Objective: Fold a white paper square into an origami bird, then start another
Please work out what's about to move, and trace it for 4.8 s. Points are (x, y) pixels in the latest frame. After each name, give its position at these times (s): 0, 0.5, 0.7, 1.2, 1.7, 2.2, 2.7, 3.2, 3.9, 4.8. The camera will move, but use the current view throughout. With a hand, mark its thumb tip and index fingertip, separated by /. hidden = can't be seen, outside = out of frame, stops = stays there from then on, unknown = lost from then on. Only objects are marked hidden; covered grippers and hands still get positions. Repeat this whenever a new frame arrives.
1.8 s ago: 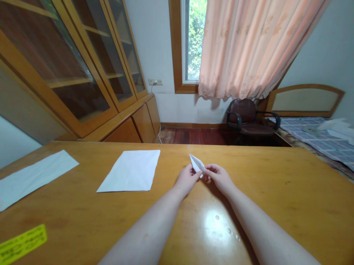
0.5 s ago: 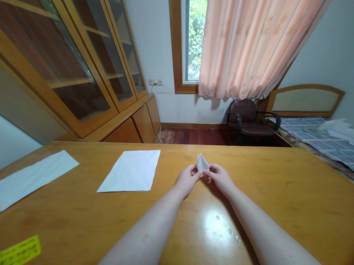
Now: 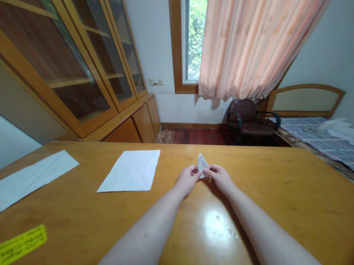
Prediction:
left hand: (203, 173)/(203, 174) (203, 172)/(202, 174) (202, 172)/(201, 175) (202, 172)/(202, 174) (203, 171)/(202, 174) (202, 171)/(201, 174) (201, 171)/(201, 171) (200, 169)/(199, 173) (199, 167)/(199, 173) (199, 169)/(195, 165)
right hand: (204, 170)/(207, 174) (204, 170)/(206, 174) (204, 170)/(207, 174) (203, 170)/(206, 174) (203, 170)/(206, 173) (206, 166)/(207, 175) (204, 169)/(205, 175) (202, 172)/(205, 175) (203, 170)/(204, 172) (203, 172)/(204, 161)

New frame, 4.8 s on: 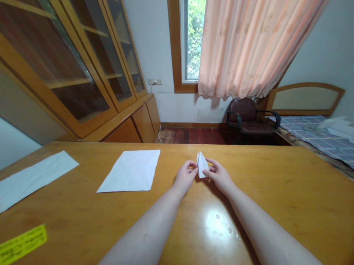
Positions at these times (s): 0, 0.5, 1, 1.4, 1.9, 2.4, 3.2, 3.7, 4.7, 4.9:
left hand: (199, 168)/(195, 165) (203, 171)/(202, 166) (200, 171)/(203, 169) (197, 172)/(204, 170) (201, 171)/(199, 161) (200, 171)/(197, 158) (202, 173)/(198, 158) (204, 173)/(201, 163) (202, 173)/(201, 165) (202, 173)/(202, 166)
right hand: (203, 171)/(203, 160) (204, 170)/(203, 158) (204, 170)/(201, 169) (207, 167)/(202, 169) (204, 172)/(203, 162) (204, 172)/(203, 159) (203, 171)/(202, 158) (204, 171)/(203, 160) (201, 174)/(200, 168) (202, 174)/(201, 168)

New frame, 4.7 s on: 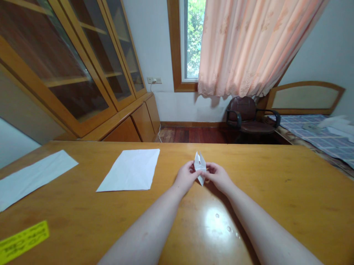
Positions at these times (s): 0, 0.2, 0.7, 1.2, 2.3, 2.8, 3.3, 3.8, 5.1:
white origami paper bird: (200, 168) (200, 168) (201, 168) (201, 169) (202, 170) (202, 174) (202, 174) (201, 175) (200, 179)
left hand: (202, 172)/(201, 164) (202, 172)/(202, 165) (201, 173)/(202, 170) (201, 171)/(200, 172) (201, 171)/(200, 169) (200, 168)/(199, 169) (200, 168)/(199, 169) (200, 169)/(199, 170) (197, 166)/(195, 168)
right hand: (201, 173)/(200, 167) (201, 173)/(200, 167) (203, 170)/(202, 168) (202, 170)/(203, 169) (202, 170)/(203, 173) (201, 172)/(202, 175) (201, 173)/(201, 175) (201, 173)/(201, 175) (200, 176)/(202, 179)

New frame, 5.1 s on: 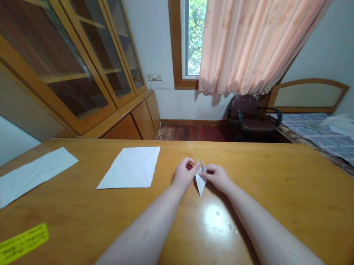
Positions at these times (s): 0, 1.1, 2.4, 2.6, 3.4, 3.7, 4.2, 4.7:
white origami paper bird: (201, 177) (201, 177) (204, 172) (203, 175) (201, 176) (203, 170) (207, 165) (201, 160)
left hand: (198, 164)/(195, 166) (193, 163)/(192, 169) (199, 165)/(200, 160) (198, 163)/(199, 162) (197, 163)/(198, 163) (199, 166)/(196, 158) (201, 167)/(199, 169) (196, 163)/(197, 168)
right hand: (200, 174)/(202, 177) (200, 174)/(200, 176) (204, 167)/(205, 170) (202, 169)/(204, 172) (201, 171)/(203, 175) (205, 166)/(205, 170) (210, 161)/(208, 163) (208, 163)/(205, 161)

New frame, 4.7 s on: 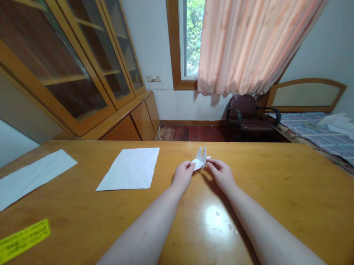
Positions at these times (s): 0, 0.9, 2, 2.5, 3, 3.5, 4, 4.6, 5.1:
white origami paper bird: (201, 160) (202, 161) (203, 160) (203, 160) (204, 160) (244, 145) (259, 149) (256, 151) (272, 152)
right hand: (208, 163)/(205, 161) (207, 164)/(206, 165) (207, 165)/(206, 167) (206, 166)/(205, 168) (208, 167)/(208, 170) (241, 154)/(241, 155) (255, 157)/(258, 160) (259, 154)/(265, 156) (276, 153)/(276, 154)

